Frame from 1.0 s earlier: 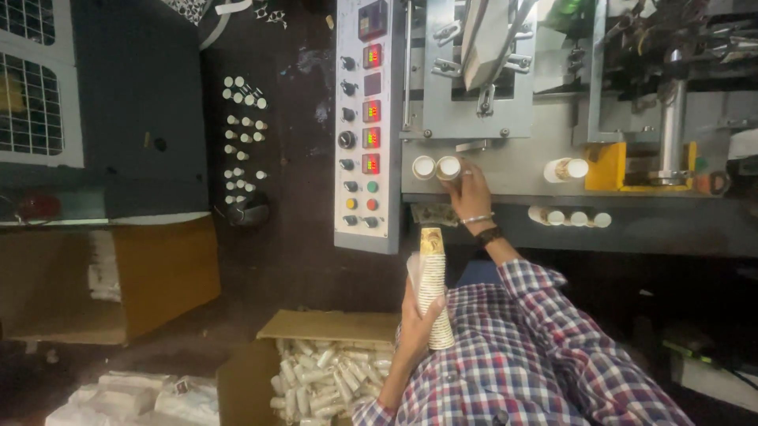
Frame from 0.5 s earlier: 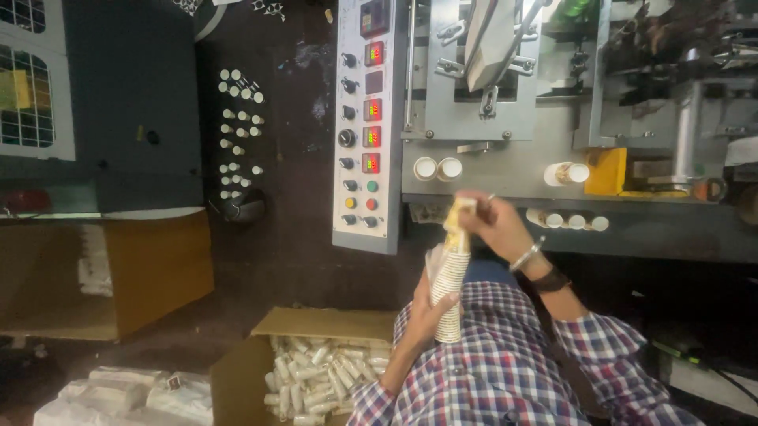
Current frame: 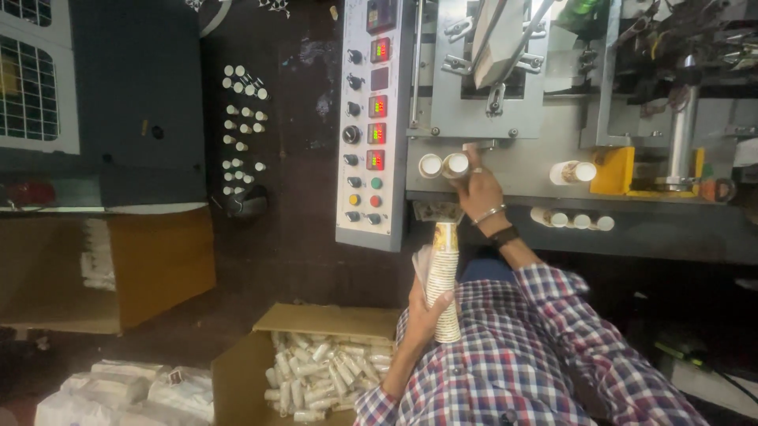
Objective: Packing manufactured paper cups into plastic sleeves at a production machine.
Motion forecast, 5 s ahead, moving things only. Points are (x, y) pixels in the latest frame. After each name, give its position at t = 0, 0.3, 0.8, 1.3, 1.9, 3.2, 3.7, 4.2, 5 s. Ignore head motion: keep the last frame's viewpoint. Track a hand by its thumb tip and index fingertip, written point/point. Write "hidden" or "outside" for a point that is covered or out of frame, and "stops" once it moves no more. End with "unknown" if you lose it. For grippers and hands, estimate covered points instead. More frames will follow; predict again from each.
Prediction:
long stack of printed paper cups: (444, 282) (449, 278) (452, 285) (448, 285) (448, 284) (444, 287) (451, 283) (500, 265) (431, 254)
clear plastic sleeve: (422, 263) (429, 259) (431, 263) (425, 263) (426, 262) (422, 264) (430, 260) (465, 246) (413, 240)
short stack of paper cups: (456, 164) (453, 164) (463, 163) (454, 164) (478, 166) (484, 164) (458, 165) stops
left hand: (451, 292)/(433, 257) (454, 289)/(435, 251) (457, 292)/(435, 252) (453, 294)/(435, 257) (453, 295)/(433, 256) (451, 294)/(432, 256) (458, 291)/(437, 252) (470, 271)/(484, 279) (419, 248)/(431, 246)
right hand: (450, 181)/(472, 143) (467, 222)/(459, 202) (455, 175)/(471, 142) (447, 175)/(460, 150) (466, 180)/(491, 161) (469, 174)/(486, 149) (449, 192)/(473, 161) (518, 236)/(519, 212) (478, 179)/(500, 155)

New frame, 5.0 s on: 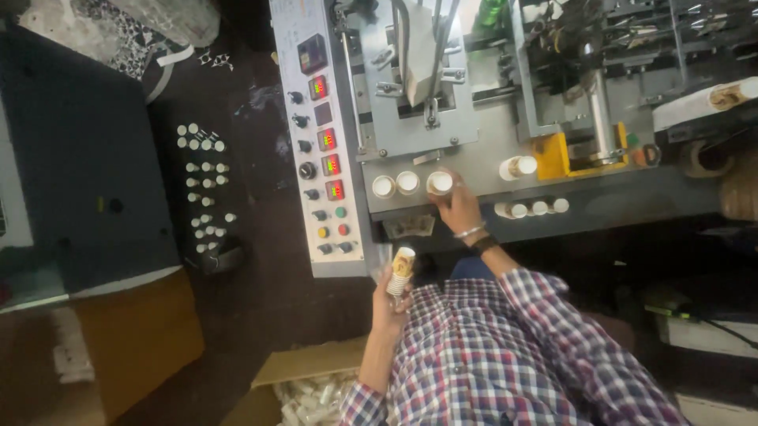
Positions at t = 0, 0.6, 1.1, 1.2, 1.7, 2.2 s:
long stack of printed paper cups: (400, 273) (393, 270) (434, 254) (441, 255) (526, 164) (459, 180)
clear plastic sleeve: (381, 263) (374, 260) (407, 236) (416, 238) (397, 246) (371, 247)
medium stack of paper cups: (518, 168) (518, 168) (518, 168) (518, 168) (513, 170) (455, 184)
left hand: (388, 269)/(400, 265) (379, 266)/(392, 261) (410, 249)/(437, 242) (416, 253)/(447, 254) (423, 262)/(430, 255) (369, 261)/(393, 251)
right hand: (430, 194)/(445, 169) (429, 188)/(441, 161) (429, 264)/(435, 226) (434, 269)/(443, 226) (498, 172)/(526, 168) (442, 195)/(461, 185)

